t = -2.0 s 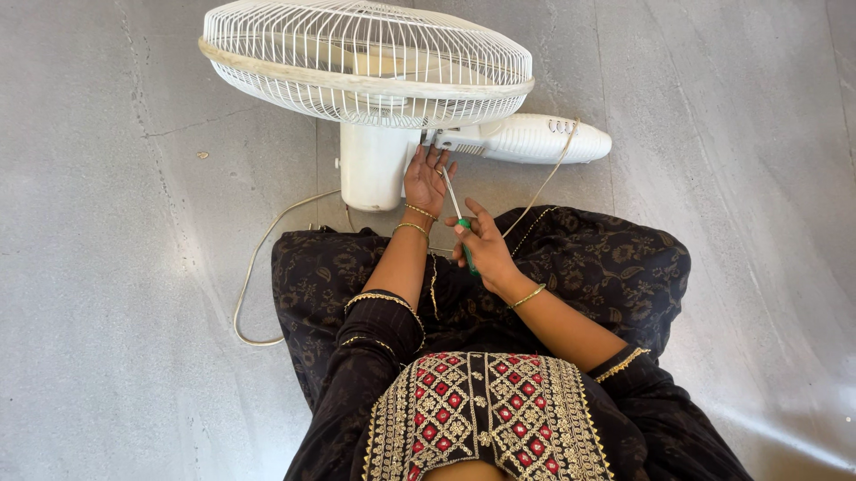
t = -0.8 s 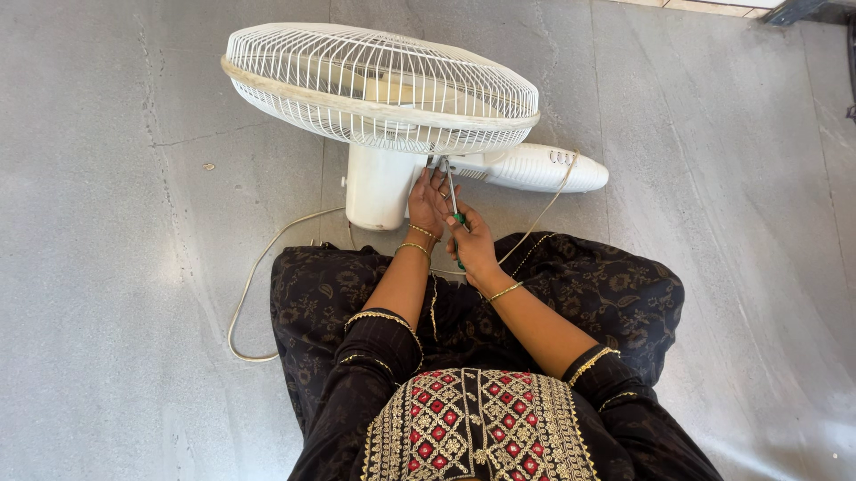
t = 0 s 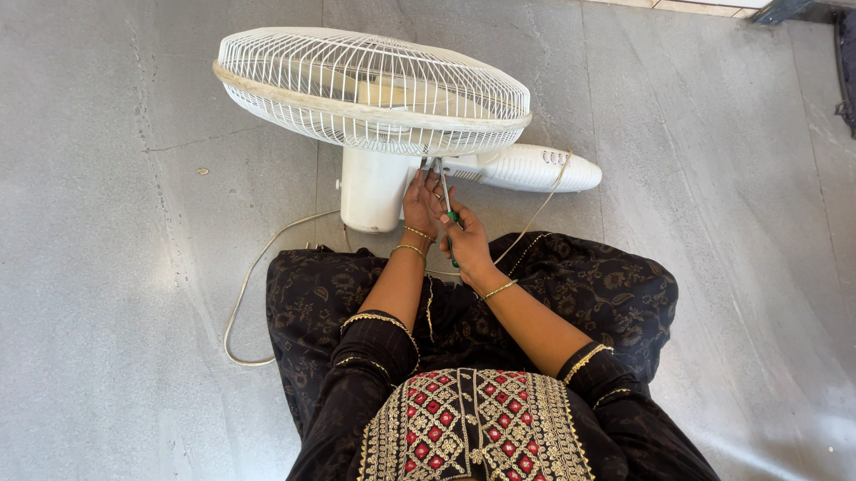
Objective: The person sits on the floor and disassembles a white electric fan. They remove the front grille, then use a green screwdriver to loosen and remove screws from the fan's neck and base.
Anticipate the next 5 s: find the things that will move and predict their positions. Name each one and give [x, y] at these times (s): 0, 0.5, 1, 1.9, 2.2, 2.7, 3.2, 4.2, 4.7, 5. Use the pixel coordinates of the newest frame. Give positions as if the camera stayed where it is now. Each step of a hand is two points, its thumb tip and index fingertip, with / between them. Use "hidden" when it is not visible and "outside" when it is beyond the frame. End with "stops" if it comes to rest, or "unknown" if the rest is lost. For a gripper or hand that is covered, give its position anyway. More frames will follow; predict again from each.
right hand: [444, 216]/[443, 203] [444, 216]/[445, 202] [444, 214]/[445, 200] [459, 204]/[449, 202] [454, 204]/[446, 205] [455, 201]/[445, 206] [434, 234]/[436, 236] [446, 226]/[429, 239] [448, 230]/[438, 236] [451, 219]/[444, 222]

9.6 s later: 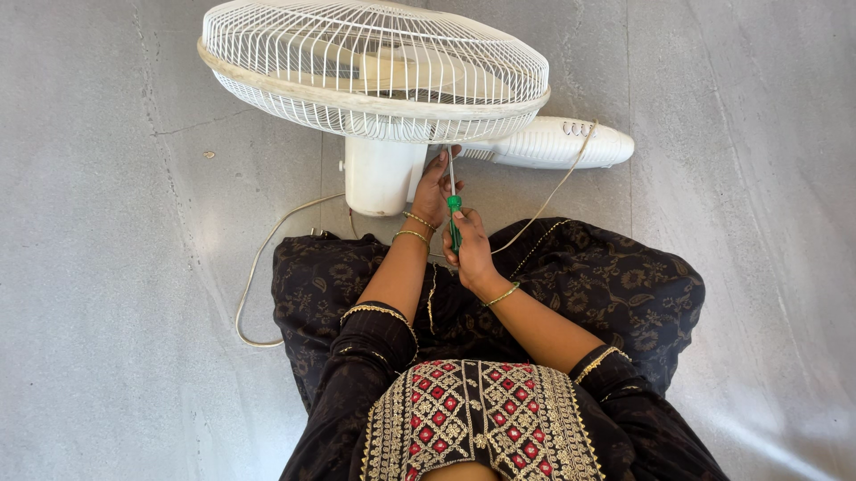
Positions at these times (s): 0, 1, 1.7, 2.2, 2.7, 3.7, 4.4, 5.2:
right hand: [459, 214]/[451, 215] [455, 213]/[451, 216] [457, 208]/[453, 212] [460, 200]/[448, 208] [448, 205]/[451, 205] [466, 194]/[446, 201] [454, 204]/[454, 199] [449, 212]/[462, 207]

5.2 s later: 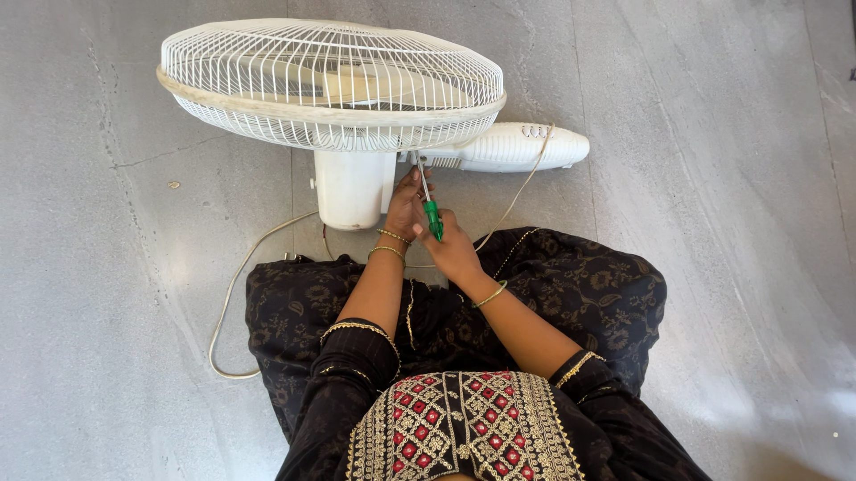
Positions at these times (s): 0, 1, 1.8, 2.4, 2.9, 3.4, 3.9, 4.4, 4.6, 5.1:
green-handled screwdriver: [429, 204] [427, 203] [422, 208] [426, 218] [428, 214] [431, 210] [448, 220] [520, 192] [507, 196] [499, 194]
left hand: [417, 174]/[425, 167] [416, 176]/[423, 166] [393, 165]/[417, 161] [391, 164]/[418, 164] [388, 163]/[406, 156] [387, 163]/[407, 154] [390, 163]/[412, 154] [394, 166]/[412, 156] [395, 166]/[409, 157] [396, 168]/[408, 162]
right hand: [419, 225]/[432, 219] [421, 225]/[437, 213] [417, 226]/[418, 231] [421, 234]/[418, 239] [423, 230]/[421, 235] [438, 217]/[424, 225] [456, 238]/[469, 235] [503, 215]/[519, 215] [493, 220]/[510, 216] [489, 218]/[501, 215]

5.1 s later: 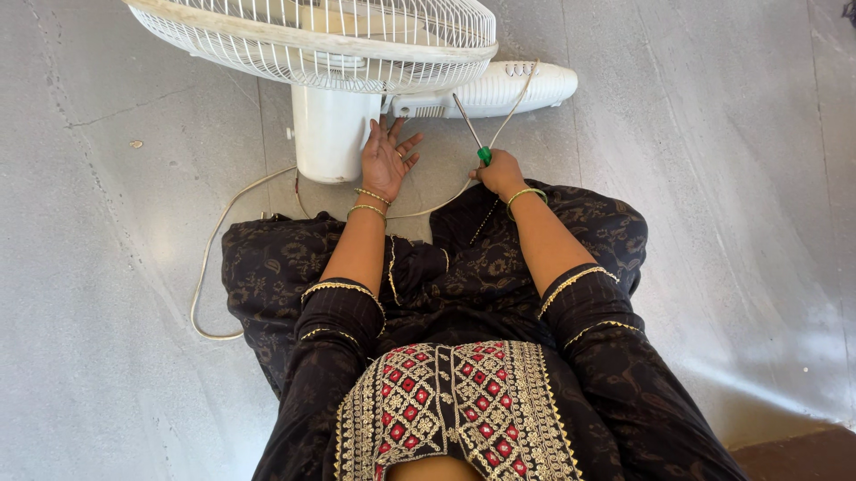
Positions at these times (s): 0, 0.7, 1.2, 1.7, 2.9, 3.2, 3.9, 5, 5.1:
green-handled screwdriver: [481, 150] [483, 148] [462, 153] [418, 164] [410, 169] stops
left hand: [370, 121]/[384, 116] [367, 123]/[388, 122] [349, 124]/[374, 123] [351, 124]/[375, 122] [362, 124]/[371, 122] [361, 122]/[370, 121] [364, 115]/[384, 110] [405, 131]/[409, 133] [407, 132]/[409, 134]
right hand: [472, 176]/[484, 173] [472, 172]/[481, 170] [445, 171]/[455, 172] [409, 168]/[414, 178] [406, 182]/[408, 179] [404, 182]/[405, 177] [419, 183]/[420, 167] [406, 196]/[425, 187] [404, 198]/[425, 185]

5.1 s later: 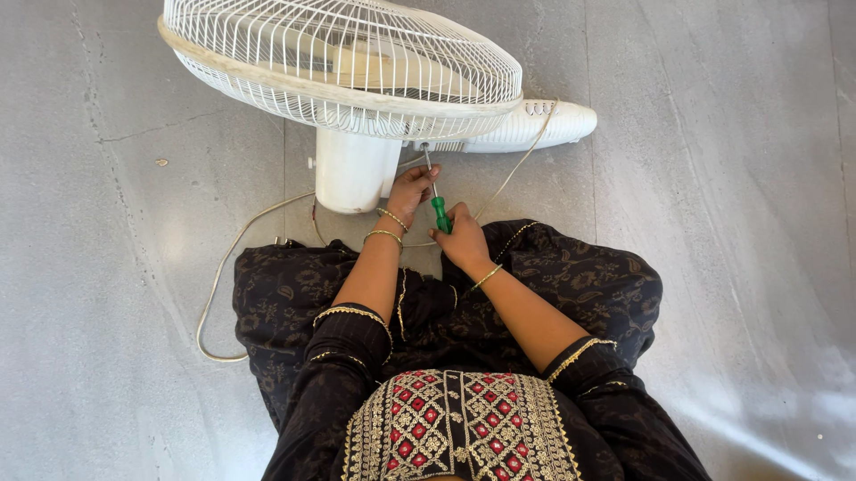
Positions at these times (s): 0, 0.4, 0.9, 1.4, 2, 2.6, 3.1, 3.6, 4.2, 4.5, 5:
green-handled screwdriver: [437, 200] [427, 200] [431, 198] [433, 198] [432, 198] [437, 197] [441, 199] [443, 190] stops
left hand: [437, 171]/[439, 172] [421, 164]/[432, 169] [429, 166]/[436, 172] [429, 164]/[439, 168] [431, 169]/[438, 168] [440, 181]/[438, 183] [454, 197]/[444, 205] [446, 200]/[454, 202] [453, 205]/[456, 203] [453, 201]/[458, 202] [451, 196]/[460, 202]
right hand: [432, 233]/[452, 221] [426, 221]/[432, 224] [431, 213]/[440, 214] [435, 209]/[437, 222] [436, 210]/[428, 224] [437, 205]/[437, 220] [432, 226]/[447, 225] [449, 214]/[456, 211] [450, 223]/[470, 198] [456, 203]/[463, 201] [450, 208]/[466, 203]

